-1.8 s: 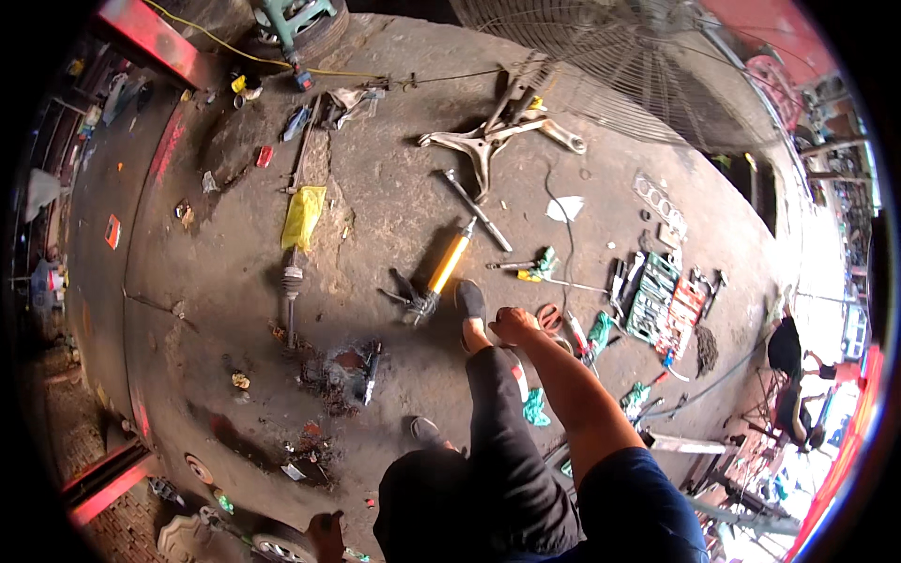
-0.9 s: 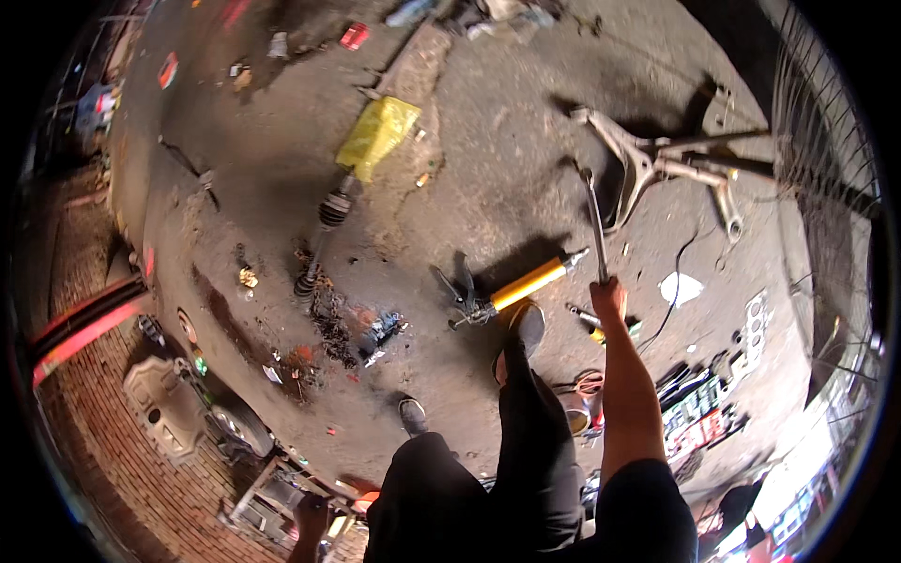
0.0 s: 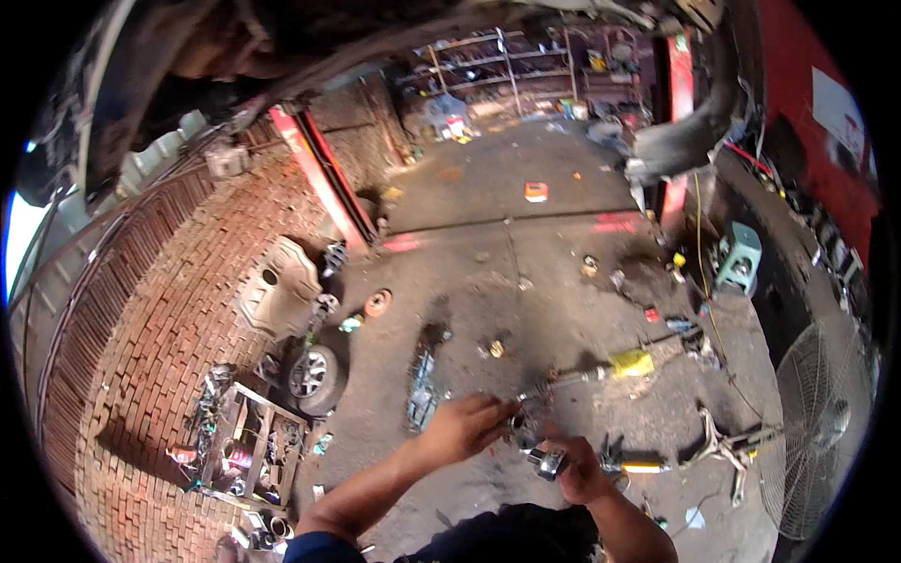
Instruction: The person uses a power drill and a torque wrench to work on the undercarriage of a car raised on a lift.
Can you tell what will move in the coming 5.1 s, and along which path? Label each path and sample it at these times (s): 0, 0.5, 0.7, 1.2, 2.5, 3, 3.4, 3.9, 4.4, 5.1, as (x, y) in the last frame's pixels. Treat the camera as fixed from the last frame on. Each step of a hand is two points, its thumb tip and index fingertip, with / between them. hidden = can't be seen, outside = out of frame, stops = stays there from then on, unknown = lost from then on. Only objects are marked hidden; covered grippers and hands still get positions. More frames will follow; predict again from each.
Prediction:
long silver torque wrench: (550, 462) (383, 450) (405, 396) (472, 273) (412, 112) (418, 103) (405, 97) (356, 85) (344, 83) (354, 87)
black deep socket: (510, 419) (396, 446) hidden hidden (384, 115) (388, 112) (376, 81) (361, 46) stops
left hand: (503, 428)/(516, 405) (399, 460)/(402, 428) (413, 454)/(419, 424) (456, 361)/(459, 336) (392, 117)/(386, 113) (395, 114)/(389, 112) (381, 101)/(377, 108) (365, 114)/(352, 112) (347, 127)/(334, 123) (361, 129)/(362, 133)
right hand: (556, 467)/(543, 455) (428, 458)/(448, 473) (437, 436)/(464, 455) (473, 357)/(481, 378) (410, 149)/(410, 160) (399, 117)/(393, 130) (385, 100)/(386, 112) (367, 48)/(360, 58) (363, 47)/(358, 53) (360, 53)/(363, 58)

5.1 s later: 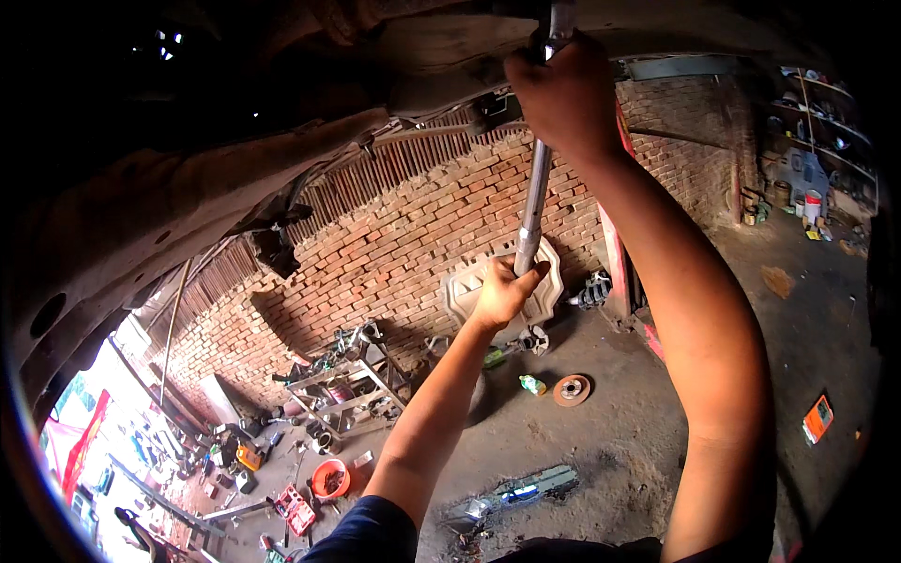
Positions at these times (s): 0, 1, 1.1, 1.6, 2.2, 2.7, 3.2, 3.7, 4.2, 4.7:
long silver torque wrench: (542, 158) (557, 226) (559, 228) (562, 229) (538, 156) (530, 98) (547, 130) (562, 175) (566, 207) (587, 209)
black deep socket: (521, 7) (511, 14) (512, 13) (507, 14) hidden hidden (535, 4) (533, 4) outside (543, 2)
left hand: (544, 268)/(534, 285) (562, 383)/(554, 394) (562, 393)/(556, 401) (571, 384)/(557, 385) (530, 249)/(511, 246) (520, 153)/(509, 145) (536, 220)/(521, 236) (544, 321)/(546, 320) (549, 366)/(558, 351) (570, 366)/(579, 351)
right hand: (520, 52)/(544, 75) (505, 63)/(523, 77) (505, 65)/(522, 78) (510, 63)/(526, 74) (531, 41)/(546, 58) (518, 24)/(534, 5) (526, 33)/(543, 58) (537, 48)/(549, 80) (534, 45)/(547, 63) (546, 36)/(562, 48)

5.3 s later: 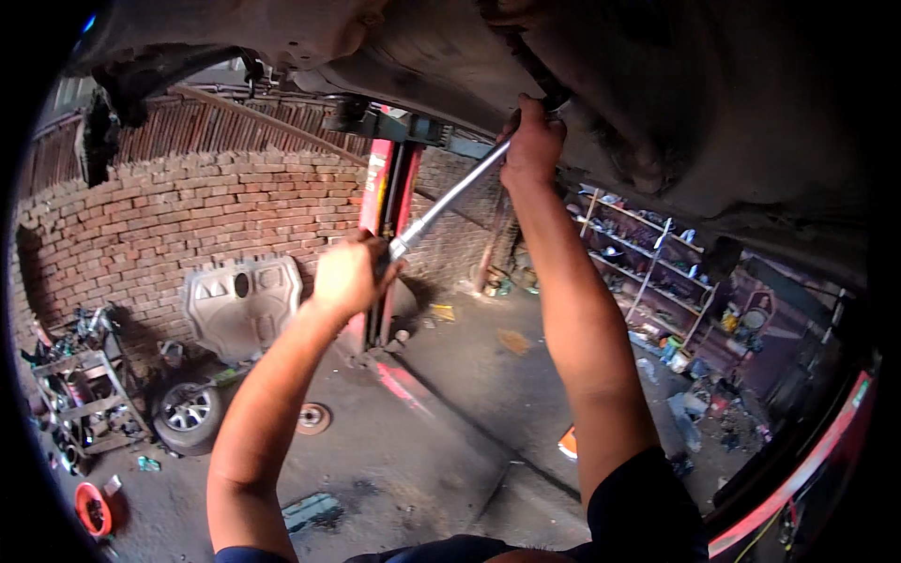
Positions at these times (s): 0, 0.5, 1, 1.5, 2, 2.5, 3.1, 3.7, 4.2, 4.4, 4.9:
long silver torque wrench: (453, 193) (450, 118) (463, 150) (462, 192) (472, 221) (486, 230) (466, 220) (472, 138) (493, 176) (580, 131) (540, 146)
black deep socket: (538, 73) (549, 73) (567, 86) (566, 86) (553, 79) (553, 82) (566, 93) (575, 79) (550, 81) (579, 108) (556, 96)
left hand: (403, 267)/(382, 256) (365, 136)/(363, 131) (386, 190)/(379, 187) (391, 262)/(384, 264) (408, 335)/(397, 310) (426, 372)/(417, 329) (406, 298)/(391, 294) (391, 176)/(390, 163) (426, 46)/(468, 40) (496, 27)/(495, 12) (466, 49)/(465, 39)
right hand: (526, 97)/(526, 112) (521, 81)/(506, 102) (534, 96)/(536, 114) (532, 106)/(535, 118) (528, 109)/(529, 121) (529, 109)/(537, 130) (538, 116)/(533, 119) (544, 86)/(548, 110) (530, 113)/(539, 107) (529, 133)/(532, 118) (535, 126)/(537, 123)

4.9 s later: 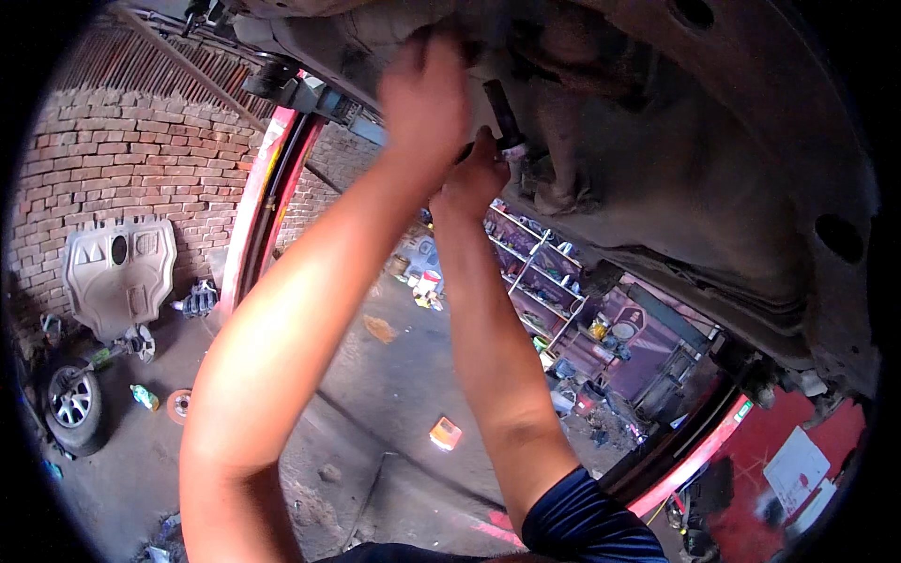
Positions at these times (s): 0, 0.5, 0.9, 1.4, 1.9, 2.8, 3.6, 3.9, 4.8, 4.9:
long silver torque wrench: (467, 155) (399, 183) (394, 143) (403, 132) (400, 132) (387, 186) (401, 221) (405, 229) (384, 180) (395, 167)
black deep socket: (501, 110) (530, 107) (523, 101) (530, 110) (535, 105) (524, 103) (516, 95) (512, 95) (525, 105) (534, 109)
left hand: (450, 44)/(449, 30) (299, 249)/(295, 214) (299, 168)/(283, 155) (297, 140)/(288, 130) (310, 158)/(303, 150) (305, 248)/(282, 251) (328, 333)/(299, 326) (331, 351)/(307, 342) (292, 245)/(280, 227) (293, 223)/(284, 204)
right hand: (469, 134)/(470, 131) (508, 114)/(494, 120) (493, 106)/(478, 117) (499, 104)/(477, 116) (499, 102)/(486, 109) (484, 111)/(481, 129) (480, 115)/(480, 132) (478, 116)/(479, 134) (494, 111)/(485, 123) (499, 110)/(489, 119)

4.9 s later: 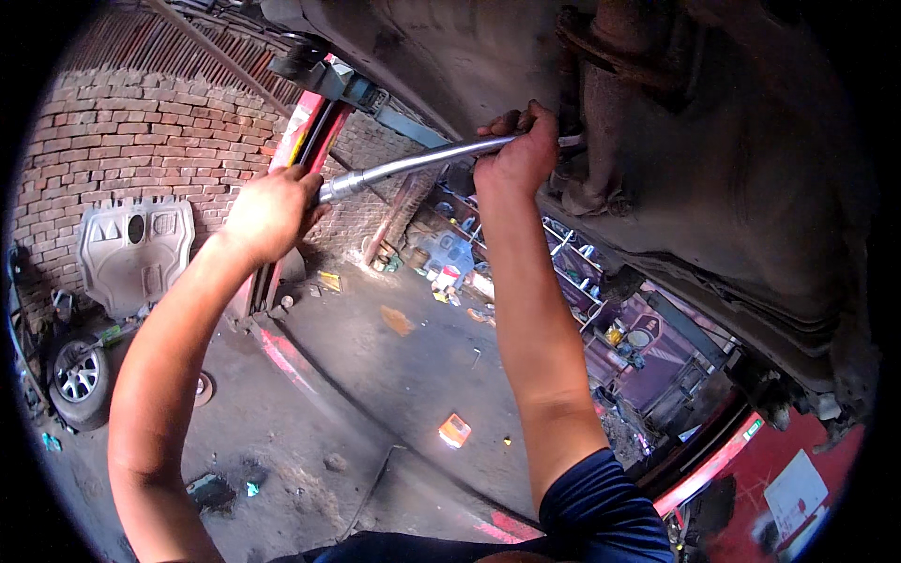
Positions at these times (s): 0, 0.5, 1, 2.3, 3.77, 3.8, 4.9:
long silver torque wrench: (425, 158) (439, 94) (438, 118) (421, 139) (403, 473) (402, 475) (206, 484)
black deep socket: (569, 107) (557, 101) (569, 106) (531, 89) (383, 484) (383, 487) (220, 512)
left hand: (316, 209)/(308, 190) (343, 79)/(342, 74) (349, 133)/(345, 121) (324, 175)/(325, 139) (749, 313)/(725, 209) (667, 370)/(651, 281) unknown
right hand: (534, 106)/(523, 114) (528, 90)/(514, 96) (528, 96)/(519, 103) (509, 102)/(497, 113) (393, 471)/(394, 471) (391, 475)/(392, 474) (202, 494)/(208, 489)

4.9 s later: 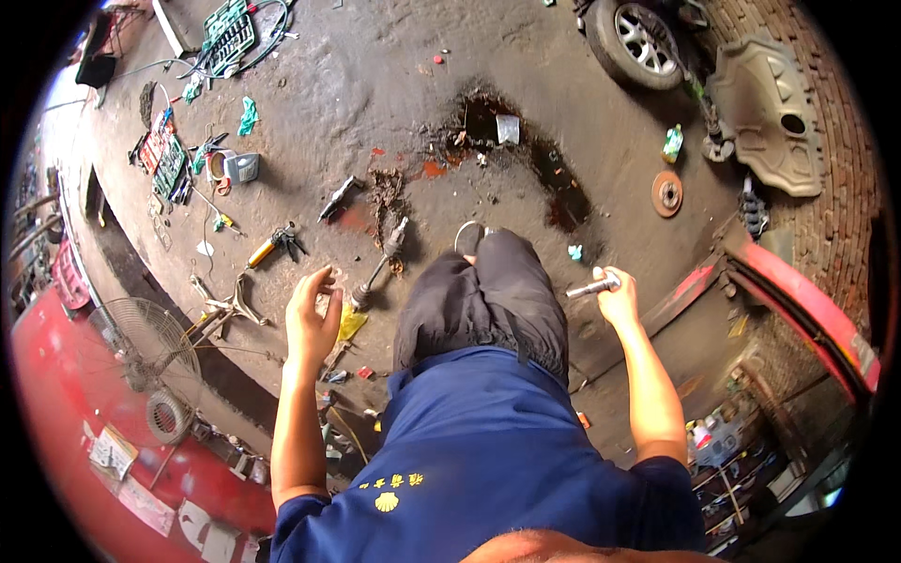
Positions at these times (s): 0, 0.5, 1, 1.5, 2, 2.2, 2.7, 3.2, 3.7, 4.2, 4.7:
long silver torque wrench: (611, 284) (608, 212) (553, 12) outside outside outside hidden hidden hidden hidden hidden
black deep socket: (581, 291) (570, 148) outside hidden hidden hidden hidden hidden hidden hidden hidden
left hand: (336, 292)/(328, 269) outside unknown
right hand: (600, 276)/(604, 281) (582, 150)/(586, 161) outside/(543, 1) outside outside unknown

